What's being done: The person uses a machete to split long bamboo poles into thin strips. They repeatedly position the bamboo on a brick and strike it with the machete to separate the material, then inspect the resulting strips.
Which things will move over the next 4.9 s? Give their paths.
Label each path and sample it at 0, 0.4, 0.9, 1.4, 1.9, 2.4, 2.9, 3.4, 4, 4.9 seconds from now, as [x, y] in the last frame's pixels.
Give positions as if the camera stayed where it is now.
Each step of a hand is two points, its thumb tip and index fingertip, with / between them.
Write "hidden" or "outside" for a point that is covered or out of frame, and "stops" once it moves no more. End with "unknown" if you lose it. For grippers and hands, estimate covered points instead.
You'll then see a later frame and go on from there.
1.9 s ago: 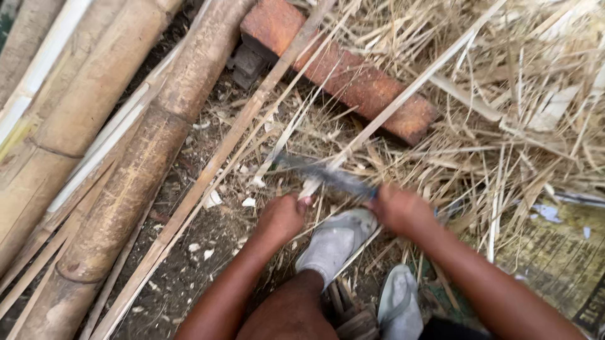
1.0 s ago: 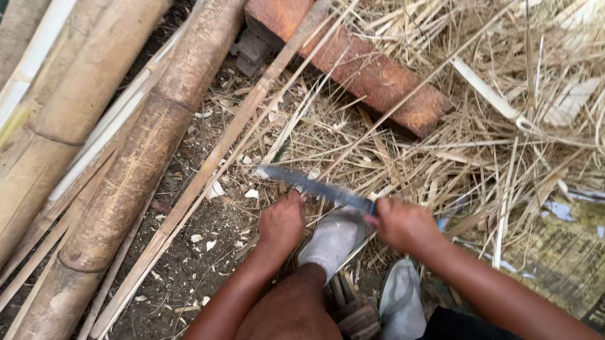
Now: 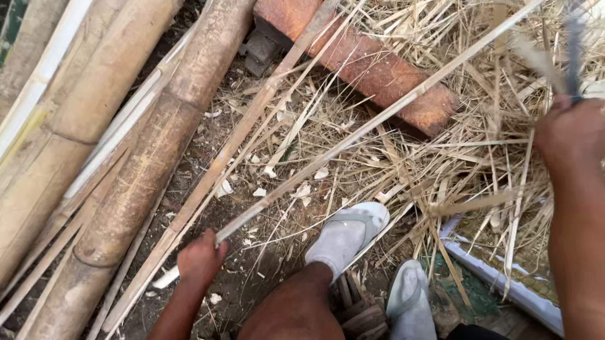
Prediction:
machete with dark handle: [574, 52] [337, 186] [392, 122] [343, 177] [433, 87] [552, 59] [367, 156] [420, 99] [429, 83] [410, 91]
long thin bamboo strip: [383, 117] [406, 101] [394, 110] [395, 96] [392, 102] [356, 133] [338, 151] [319, 168] [308, 182] [319, 169]
left hand: [228, 242]/[217, 243] [316, 199]/[306, 201] [274, 224]/[268, 226] [299, 202]/[292, 212] [284, 207]/[272, 219] [224, 253]/[214, 253] [333, 165]/[325, 168] [273, 208]/[263, 204] [246, 243]/[239, 244] [282, 210]/[274, 228]
right hand: [565, 101]/[584, 118] [382, 201]/[403, 195] [427, 160]/[444, 166] [372, 199]/[396, 194] [442, 141]/[453, 156] [535, 103]/[535, 123] [403, 185]/[418, 185] [443, 143]/[452, 153] [448, 132]/[475, 138] [435, 134]/[455, 143]

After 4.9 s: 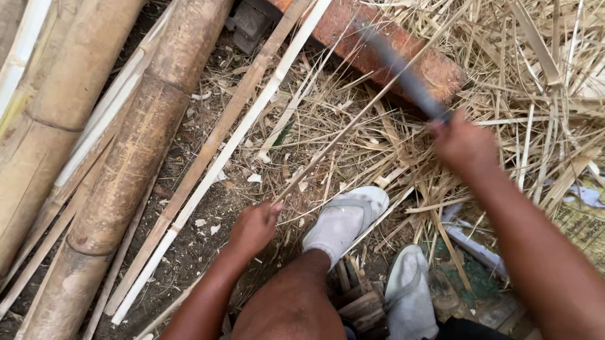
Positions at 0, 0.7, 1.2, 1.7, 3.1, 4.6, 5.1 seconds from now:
machete with dark handle: [408, 80] [543, 40] [411, 86] [510, 40] [328, 181] [470, 182] [494, 166]
long thin bamboo strip: [317, 161] [300, 178] [318, 165] [308, 174] [299, 175] hidden hidden
left hand: [280, 202]/[271, 220] [253, 226]/[244, 231] [269, 211]/[263, 213] [261, 217]/[255, 217] [257, 212]/[254, 217] unknown
right hand: [434, 124]/[454, 133] [534, 93]/[546, 104] [437, 133]/[454, 142] [519, 86]/[541, 103] [368, 197]/[391, 192] [435, 261]/[444, 240] [445, 256]/[446, 238]

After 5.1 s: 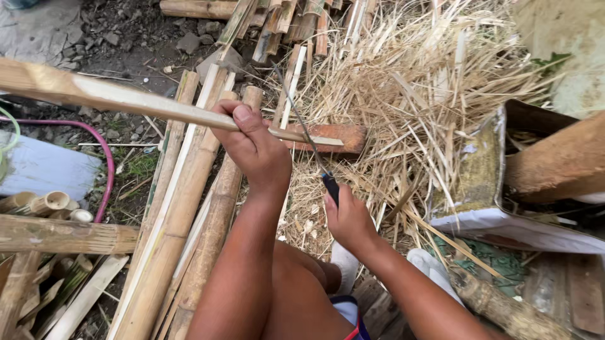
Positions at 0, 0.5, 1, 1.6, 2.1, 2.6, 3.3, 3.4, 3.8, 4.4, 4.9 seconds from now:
machete with dark handle: [311, 142] [350, 176] [313, 151] [345, 174] [315, 162] [347, 176] [338, 160] [316, 138] [343, 161] [331, 137] [344, 156]
long thin bamboo strip: [189, 113] [178, 124] [183, 137] [164, 130] [175, 105] [172, 87] [209, 68] [220, 58] [213, 70] [204, 77] [154, 217]
left hand: [243, 105]/[247, 105] [228, 107]/[232, 108] [226, 107]/[245, 114] [208, 105]/[230, 115] [243, 85]/[260, 114] [232, 69]/[248, 92] [234, 77]/[256, 72] [227, 80]/[257, 67] [223, 81]/[245, 93] [210, 74]/[229, 78] [153, 204]/[155, 200]
right hand: [327, 197]/[334, 191] [358, 206]/[367, 201] [318, 187]/[325, 186] [344, 201]/[357, 201] [319, 199]/[324, 194] [349, 215]/[358, 214] [344, 197]/[352, 202] [328, 197]/[335, 198] [346, 196]/[356, 192] [335, 179]/[343, 180] [359, 192]/[372, 189]

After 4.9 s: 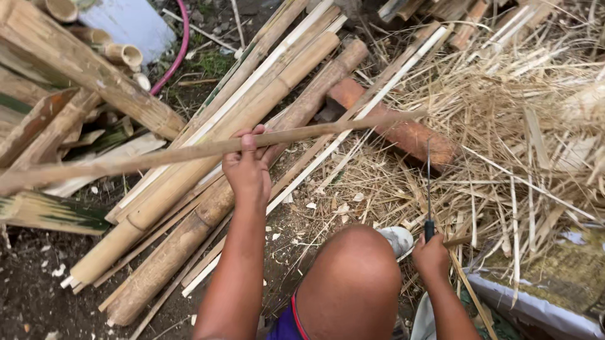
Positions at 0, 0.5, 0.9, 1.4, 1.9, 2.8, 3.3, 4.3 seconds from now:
machete with dark handle: [429, 194] [425, 198] [435, 194] [430, 199] [446, 182] [419, 177] [415, 177] [386, 204]
long thin bamboo strip: [236, 144] [268, 119] stops
long thin bamboo strip: [317, 146] [317, 146] [317, 146] [313, 173] [365, 172] [409, 172] [416, 168] [417, 164]
left hand: [249, 135]/[252, 131] [263, 163]/[264, 160] [279, 186]/[278, 179] [304, 178]/[302, 174] [347, 183]/[349, 174] [381, 187]/[369, 174] [352, 215]/[351, 225] [361, 209]/[360, 218]
right hand: [421, 238]/[435, 243] [413, 246]/[426, 253] [417, 244]/[431, 248] [414, 244]/[427, 248] [426, 220]/[427, 229] [440, 228]/[457, 218] [449, 215]/[455, 222] [434, 220]/[436, 224]

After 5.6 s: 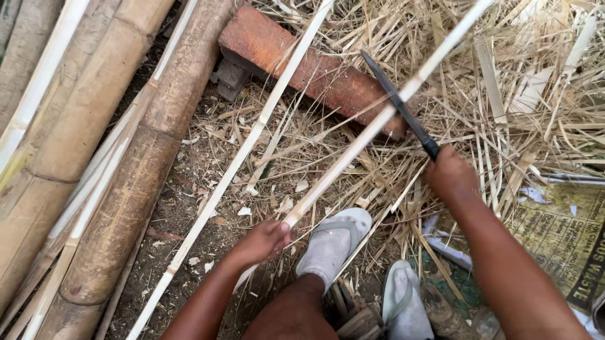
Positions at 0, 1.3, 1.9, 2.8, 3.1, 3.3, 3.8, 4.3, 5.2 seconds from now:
machete with dark handle: [402, 107] [353, 178] [409, 124] [473, 122] [478, 135] [367, 142] [304, 211] [359, 161] [363, 137]
long thin bamboo strip: [373, 127] [359, 138] [350, 136] [384, 126] [366, 131] [374, 124] [369, 130] [370, 130] [347, 143]
left hand: [287, 223]/[286, 241] [247, 255]/[242, 274] [222, 263]/[218, 279] [304, 206]/[302, 203] [283, 239]/[281, 251] [287, 220]/[284, 225] [278, 231]/[273, 238] [281, 222]/[278, 227] [242, 256]/[233, 251]
right hand: [428, 165]/[433, 170] [423, 182]/[417, 175] [475, 151]/[486, 147] [464, 159]/[454, 169] [460, 171]/[471, 172] [400, 195]/[414, 197] [358, 218]/[375, 221] [396, 203]/[407, 212] [402, 175]/[416, 178]

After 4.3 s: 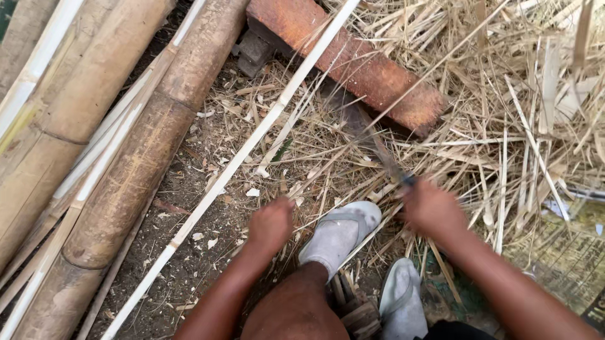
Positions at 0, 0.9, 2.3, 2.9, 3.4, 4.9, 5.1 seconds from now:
machete with dark handle: [373, 144] [380, 119] [346, 175] [391, 90] [534, 56] [348, 161] [394, 101]
long thin bamboo strip: [388, 110] [361, 124] [375, 118] [366, 126] [353, 135] [296, 190] [285, 196]
left hand: [288, 203]/[285, 207] [247, 234]/[238, 228] [293, 221]/[291, 232] [270, 244]/[266, 252] [217, 271]/[212, 273] [278, 211]/[267, 208] [268, 213]/[259, 214]
right hand: [409, 190]/[420, 200] [418, 161]/[432, 165] [384, 209]/[397, 214] [419, 138]/[440, 145] [517, 101]/[530, 117] [385, 185]/[396, 186] [417, 148]/[435, 158]

